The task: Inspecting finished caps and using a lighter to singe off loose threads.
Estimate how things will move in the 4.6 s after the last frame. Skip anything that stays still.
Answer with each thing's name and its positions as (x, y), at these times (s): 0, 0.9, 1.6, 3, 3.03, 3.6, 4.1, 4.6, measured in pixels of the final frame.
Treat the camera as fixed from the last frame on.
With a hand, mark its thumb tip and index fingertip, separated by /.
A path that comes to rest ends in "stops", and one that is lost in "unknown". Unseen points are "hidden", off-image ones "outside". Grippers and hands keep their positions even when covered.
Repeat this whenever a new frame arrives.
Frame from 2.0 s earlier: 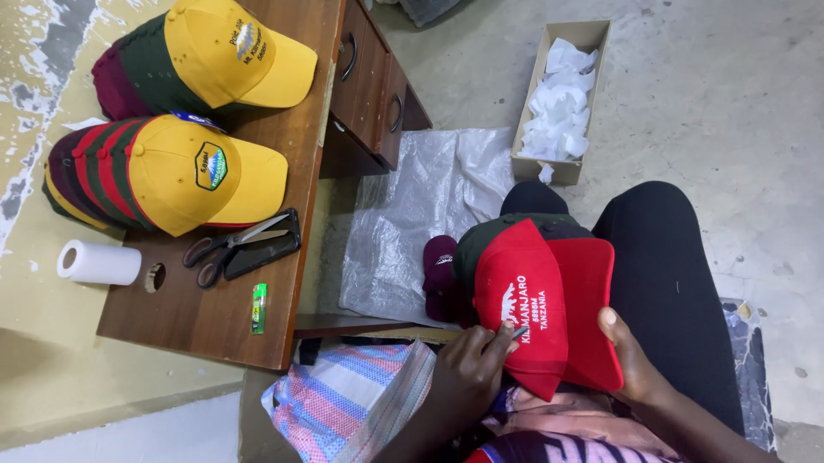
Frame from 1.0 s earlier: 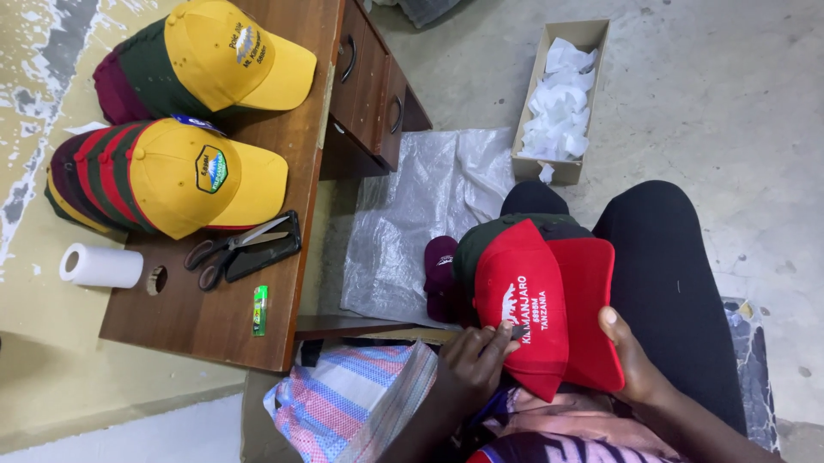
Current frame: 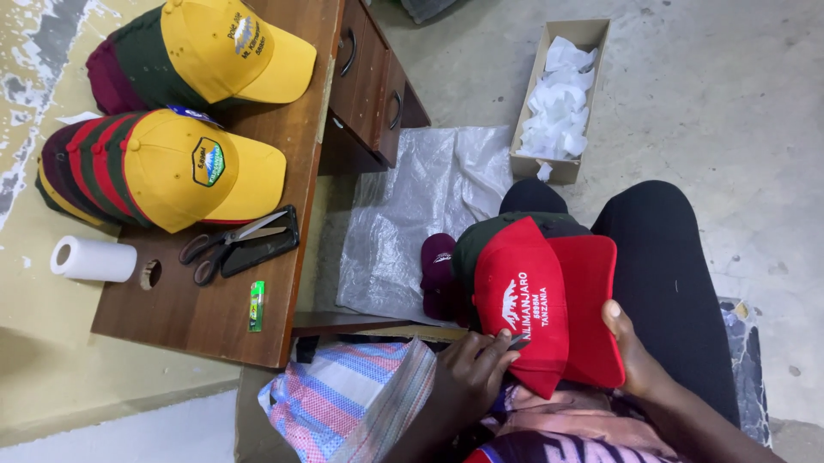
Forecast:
red Kilimanjaro cap: (545, 307) (545, 308) (546, 313) (562, 284) (563, 277) (568, 272) (572, 266) (542, 257)
green lighter: (256, 306) (256, 306) (256, 306) (256, 306) (256, 306) (230, 312) (329, 293) (483, 295)
purple thread snips: (516, 342) (515, 339) (490, 367) (259, 308) (250, 310) (227, 317) (207, 323) (207, 323)
left hand: (515, 354)/(508, 332) (517, 349)/(506, 333) (531, 374)/(516, 335) (266, 313)/(234, 298) (255, 314)/(221, 303) (216, 316)/(204, 312) (323, 288)/(332, 277) (488, 300)/(496, 291)
right hand: (610, 300)/(556, 288) (608, 302)/(551, 291) (619, 318)/(553, 306) (630, 332)/(603, 303) (635, 332)/(607, 305) unknown

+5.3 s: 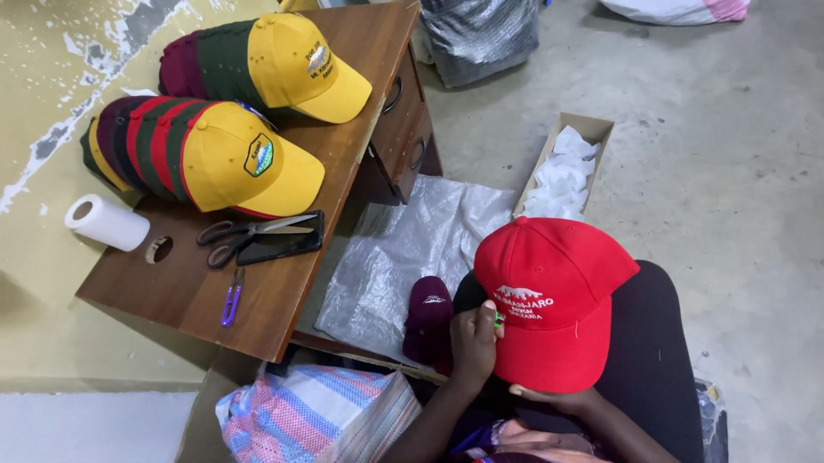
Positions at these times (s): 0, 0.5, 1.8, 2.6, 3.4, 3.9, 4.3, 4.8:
green lighter: (497, 322) (500, 318) (509, 318) (501, 318) (484, 312) (486, 307) (491, 307) (489, 300)
left hand: (487, 301)/(502, 337) (492, 303)/(505, 331) (500, 311)/(502, 329) (493, 305)/(503, 314) (473, 291)/(489, 333) (476, 292)/(491, 324) (481, 296)/(493, 327) (481, 289)/(484, 323)
right hand: (525, 410)/(520, 373) (518, 386)/(517, 345) (549, 442)/(543, 405) (507, 451)/(508, 412) (529, 388)/(531, 347) (526, 390)/(531, 351) (519, 395)/(521, 360) (517, 396)/(521, 357)

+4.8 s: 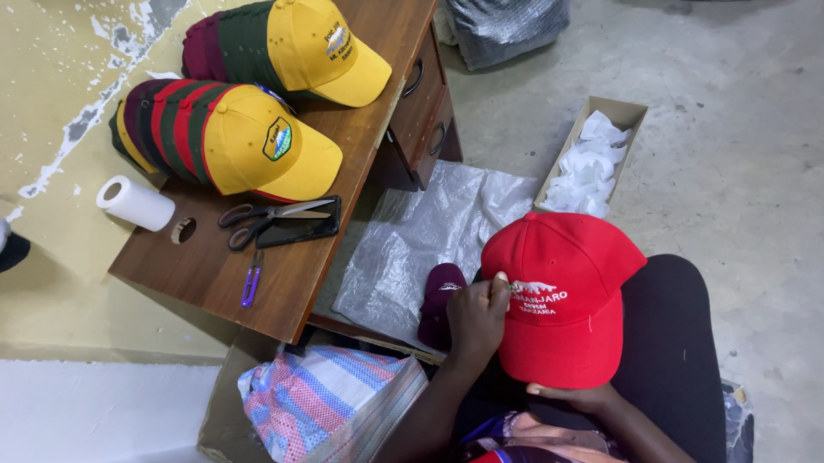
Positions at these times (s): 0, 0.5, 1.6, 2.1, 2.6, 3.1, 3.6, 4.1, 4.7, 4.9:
red Kilimanjaro cap: (560, 296) (543, 290) (424, 276) stops
black Kilimanjaro cap: hidden hidden (563, 330) (564, 323) (557, 321) (560, 325) (572, 311) (570, 308) (555, 315) (550, 309)
green lighter: (509, 288) (522, 380) (386, 296) (389, 261) (297, 251) (298, 267) stops
purple thread snips: (252, 280) (252, 280) (252, 280) (252, 280) (252, 280) (243, 272) (421, 277) (494, 261) (484, 245) (474, 255)
left hand: (501, 276)/(503, 311) (521, 392)/(529, 411) (408, 282)/(403, 282) (390, 273)/(379, 249) (298, 262)/(280, 246) (240, 299)/(241, 296) (437, 270)/(450, 269) (504, 256)/(512, 259) (495, 244)/(509, 256) (489, 253)/(498, 261)
right hand: (534, 386)/(539, 347) (536, 411)/(541, 376) (534, 360)/(516, 334) (528, 401)/(514, 377) (528, 413)/(513, 398) (547, 428)/(534, 389) (571, 389)/(567, 364) (561, 381)/(567, 363) (584, 384)/(570, 362) (585, 356)/(587, 328)

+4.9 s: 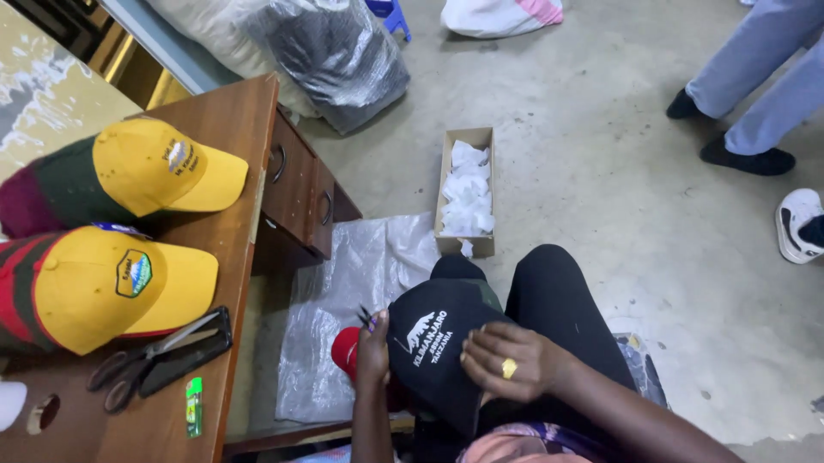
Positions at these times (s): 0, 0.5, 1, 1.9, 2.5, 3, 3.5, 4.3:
purple thread snips: (368, 320) (352, 345) (360, 356) (377, 364) (420, 385) (426, 382) (423, 382) (417, 374)
left hand: (384, 311)/(396, 314) (363, 330)/(374, 324) (371, 341)/(385, 339) (394, 354)/(367, 334) (438, 387)/(428, 361) (446, 385)/(436, 360) (437, 382)/(428, 360) (429, 381)/(431, 353)
right hand: (470, 388)/(465, 359) (499, 337)/(495, 309) (511, 338)/(475, 347) (497, 337)/(475, 325) (499, 318)/(470, 329) (499, 317)/(462, 323) (502, 319)/(466, 320) (491, 370)/(498, 315)

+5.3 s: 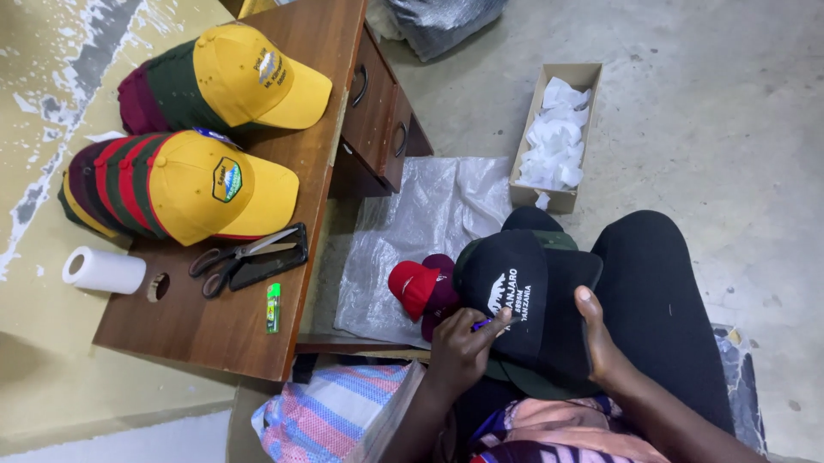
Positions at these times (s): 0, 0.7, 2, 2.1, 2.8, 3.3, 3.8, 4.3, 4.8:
left hand: (487, 328)/(509, 312) (493, 326)/(508, 313) (490, 330)/(510, 309) (486, 328)/(510, 310) (492, 330)/(511, 310) (490, 329)/(495, 302) (490, 335)/(495, 308) (489, 335)/(498, 310) (490, 337)/(506, 320)
right hand: (582, 286)/(540, 282) (582, 299)/(553, 282) (563, 307)/(527, 294) (565, 306)/(529, 297) (571, 313)/(534, 291) (572, 335)/(536, 297) (580, 345)/(551, 294) (582, 339)/(554, 292) (584, 346)/(546, 309)

